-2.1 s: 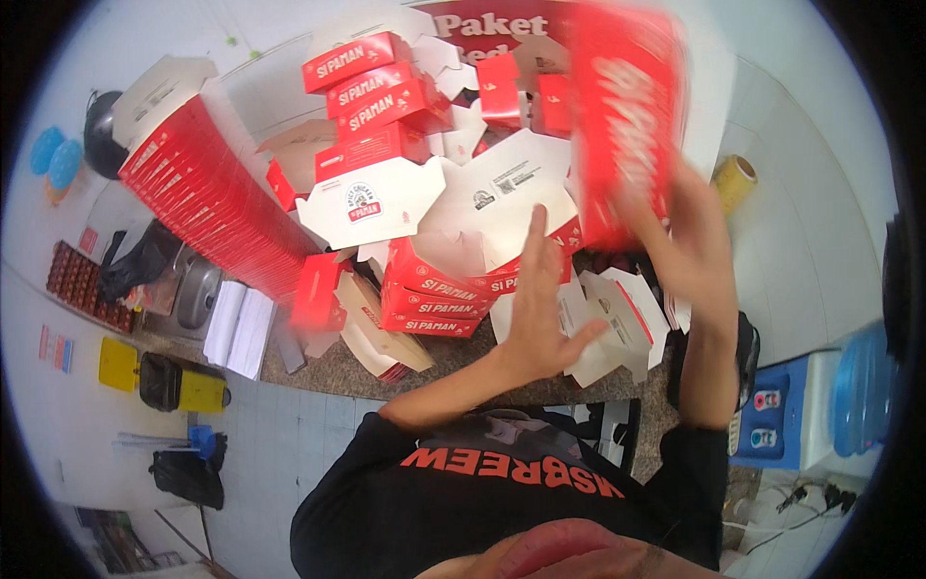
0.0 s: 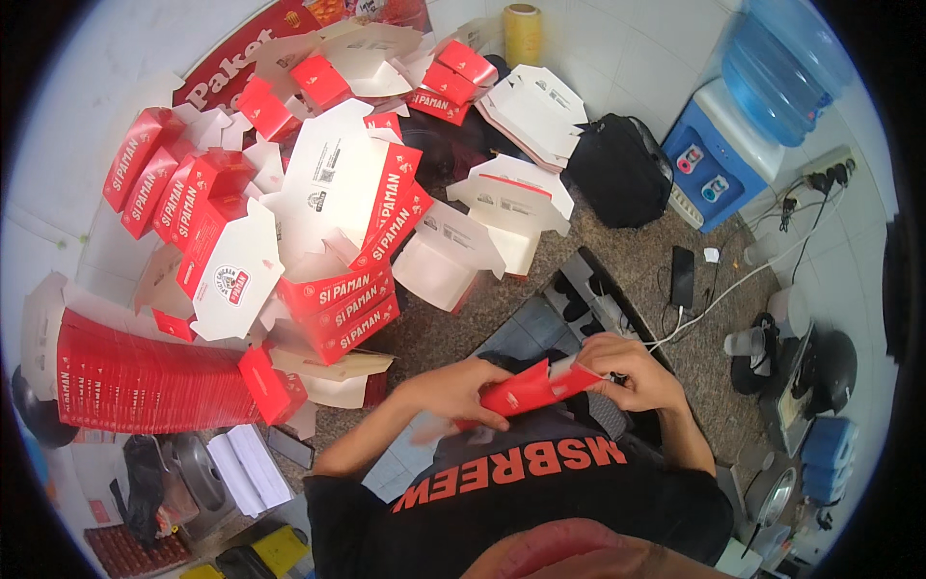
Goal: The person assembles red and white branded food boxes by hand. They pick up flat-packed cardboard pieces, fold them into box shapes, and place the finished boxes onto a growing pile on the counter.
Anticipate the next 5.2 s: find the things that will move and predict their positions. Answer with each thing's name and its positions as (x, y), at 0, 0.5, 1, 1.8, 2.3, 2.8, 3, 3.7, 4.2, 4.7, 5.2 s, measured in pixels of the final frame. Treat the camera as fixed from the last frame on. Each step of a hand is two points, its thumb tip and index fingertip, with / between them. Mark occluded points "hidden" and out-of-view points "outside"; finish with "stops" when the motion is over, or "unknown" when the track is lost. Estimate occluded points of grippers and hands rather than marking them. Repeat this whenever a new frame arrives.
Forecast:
red and white food box: (532, 388) (525, 422) (519, 412) (581, 309) (554, 311) (525, 283) (509, 283) (504, 338) (482, 367) (495, 378) (494, 342)
left hand: (505, 413)/(517, 388) (531, 418)/(535, 427) (489, 426)/(486, 406) (532, 352)/(502, 317) (522, 349)/(483, 304) (483, 312)/(457, 279) (447, 304)/(458, 291) (470, 386)/(473, 373) (490, 390)/(503, 384) (499, 383)/(508, 393) (487, 370)/(490, 359)
right hand: (591, 388)/(583, 378) (558, 395)/(563, 392) (530, 397)/(547, 392) (546, 335)/(546, 321) (512, 325)/(510, 293) (481, 294)/(468, 279) (530, 312)/(509, 283) (525, 357)/(516, 345) (500, 356)/(493, 345) (495, 363)/(494, 354) (508, 333)/(510, 325)

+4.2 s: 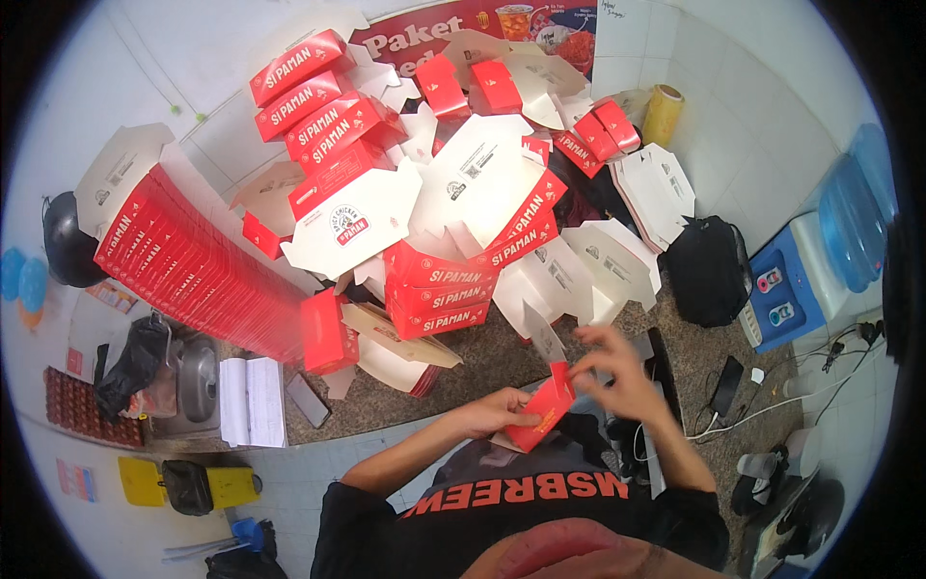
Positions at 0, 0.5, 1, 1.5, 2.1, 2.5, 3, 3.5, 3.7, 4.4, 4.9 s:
red and white food box: (541, 398) (545, 414) (558, 381) (596, 372) (600, 336) (564, 87) (445, 38) stops
red and white food box: (657, 193) (657, 193) (657, 193) (657, 193) (657, 193) (657, 193) (657, 193) (657, 193) (679, 177) (666, 181) (735, 189)
left hand: (540, 421)/(551, 421) (550, 418)/(553, 431) (546, 402)/(550, 395) (587, 396)/(582, 354) (580, 351)/(564, 306) (581, 259)/(537, 202) (567, 328)/(570, 303) (573, 340)/(579, 324) (572, 346)/(578, 330) (564, 412)/(571, 394) (550, 412)/(554, 391)
right hand: (570, 391)/(567, 379) (557, 398)/(557, 390) (578, 376)/(581, 369) (605, 381)/(597, 382) (595, 341)/(602, 344) (575, 151)/(564, 126) (581, 27)/(582, 8) (647, 213)/(650, 206) (701, 191)/(703, 196) (637, 214)/(655, 196) (739, 228)/(742, 231)

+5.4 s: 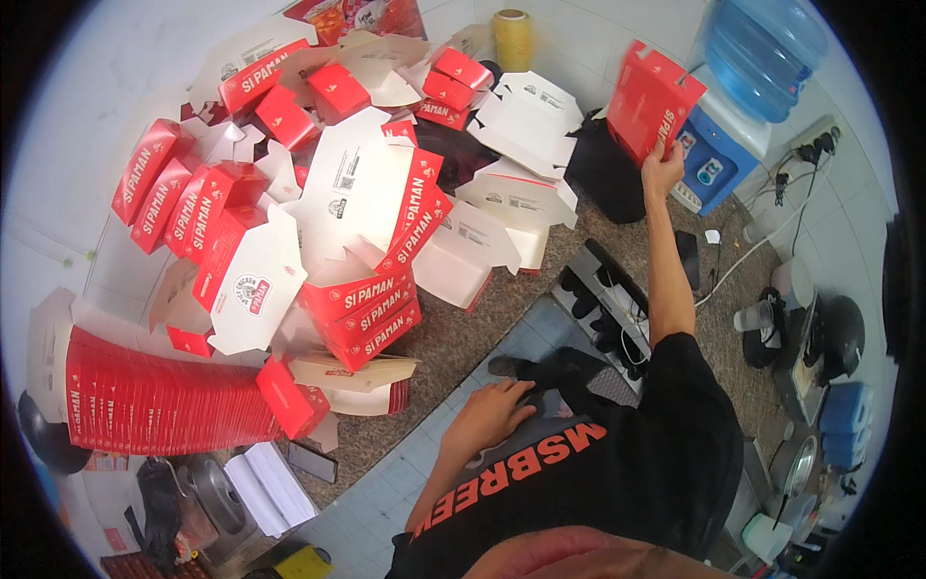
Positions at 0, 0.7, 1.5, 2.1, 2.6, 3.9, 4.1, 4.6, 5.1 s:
red and white food box: (651, 101) (601, 68) (553, 391) (548, 403) (561, 276) (534, 340) (534, 352) (529, 361) (512, 393)
left hand: (530, 408)/(529, 381) (514, 386)/(511, 359) (514, 407)/(517, 408) (529, 399)/(537, 402) (556, 359)/(541, 317) (474, 351)/(501, 349) (485, 361)/(505, 371) (509, 414)/(515, 405) (519, 397)/(528, 398)
right hand: (660, 141)/(667, 137) (627, 115)/(632, 103) (591, 391)/(582, 384) (543, 387)/(549, 389) (587, 340)/(575, 343) (608, 413)/(565, 374) (582, 397)/(569, 389) (549, 379)/(547, 363) (524, 377)/(513, 368)

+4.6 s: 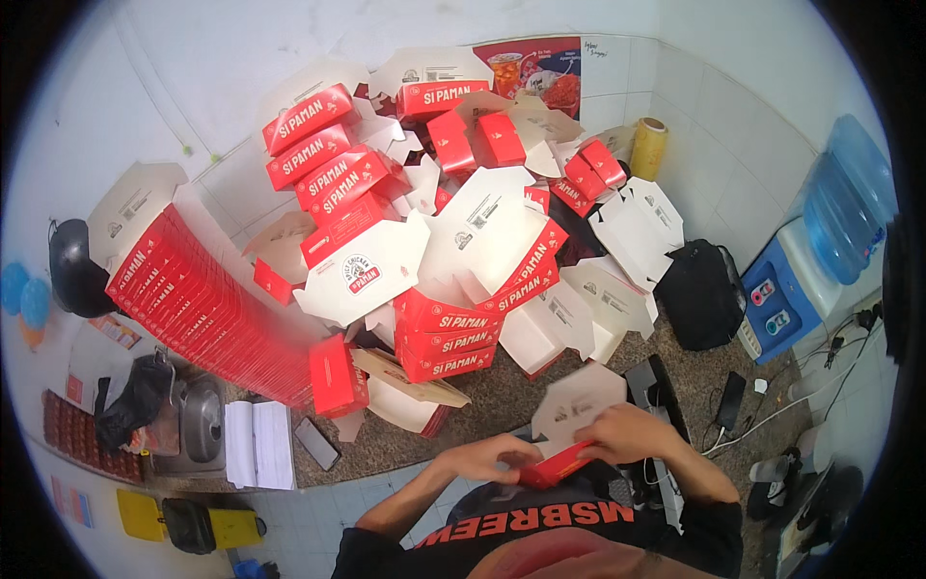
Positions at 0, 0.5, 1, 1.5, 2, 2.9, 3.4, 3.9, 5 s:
red and white food box: (570, 431) (544, 455) (538, 462) (563, 414) (602, 387) (465, 50) (420, 78) stops
red and white food box: (638, 229) (638, 229) (638, 229) (638, 229) (638, 229) (638, 229) (638, 229) (634, 215) (696, 196)
left hand: (532, 472)/(539, 467) (546, 462)/(552, 467) (541, 452)/(535, 464) (560, 462)/(563, 441) (585, 407)/(564, 366) (576, 402)/(569, 364) (571, 399)/(571, 373) (570, 389)/(573, 369) (560, 430)/(563, 411)
right hand: (579, 454)/(582, 441) (559, 445)/(553, 434) (549, 439)/(553, 439) (569, 463)/(578, 449) (598, 391)/(599, 383) (517, 88)/(515, 78) (513, 51)/(509, 36) (613, 250)/(622, 230) (724, 188)/(726, 198)

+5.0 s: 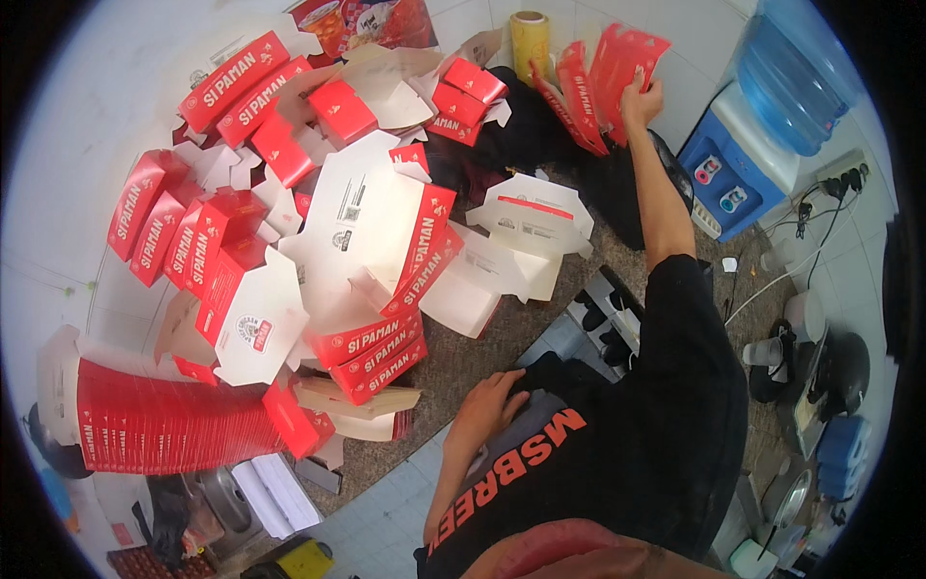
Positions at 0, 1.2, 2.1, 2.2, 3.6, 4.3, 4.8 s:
red and white food box: (605, 87) (563, 451) (583, 408) (579, 409) (475, 488) (484, 491) (510, 459)
left hand: (524, 395)/(521, 372) (550, 435)/(563, 438) (556, 415)/(539, 387) (551, 415)/(534, 386) (507, 472)/(504, 445) (507, 461)/(519, 454) (517, 460)/(531, 456)
right hand: (637, 70)/(642, 80) (574, 416)/(580, 415) (645, 380)/(585, 354) (631, 384)/(584, 351) (549, 439)/(538, 431) (504, 435)/(505, 427) (510, 431)/(505, 411)

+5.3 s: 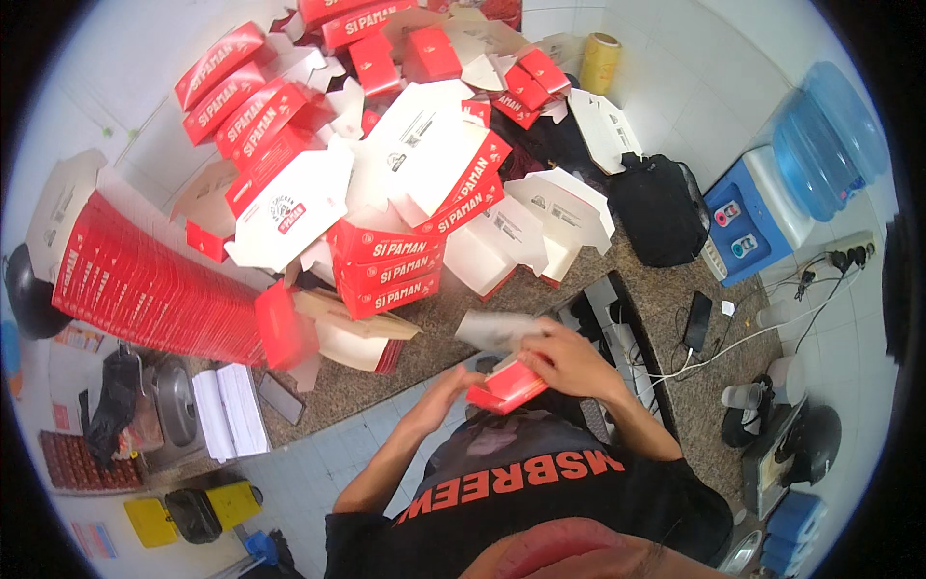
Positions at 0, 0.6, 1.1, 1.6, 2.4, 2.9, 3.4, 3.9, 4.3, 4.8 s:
red and white food box: (509, 373) (567, 357) (555, 332) (583, 249) outside stops
red and white food box: (603, 129) (603, 129) (603, 129) (603, 129) (603, 129) (605, 129) (612, 121) (721, 92) (581, 353) (516, 421)
left hand: (493, 384)/(501, 384) (538, 369)/(530, 334) (524, 321)/(508, 276) (536, 351)/(525, 305) (504, 352)/(497, 332) (506, 330)/(502, 311) (505, 331)/(501, 315) (514, 336)/(511, 310) (536, 382)/(554, 345) (522, 414)/(532, 415)
right hand: (522, 365)/(523, 359) (545, 376)/(549, 376) (564, 319)/(565, 309) (578, 294)/(573, 276) outside (582, 141)/(591, 127) (628, 128)/(630, 128) (736, 155)/(733, 155) (664, 369)/(650, 369) (529, 412)/(527, 394)

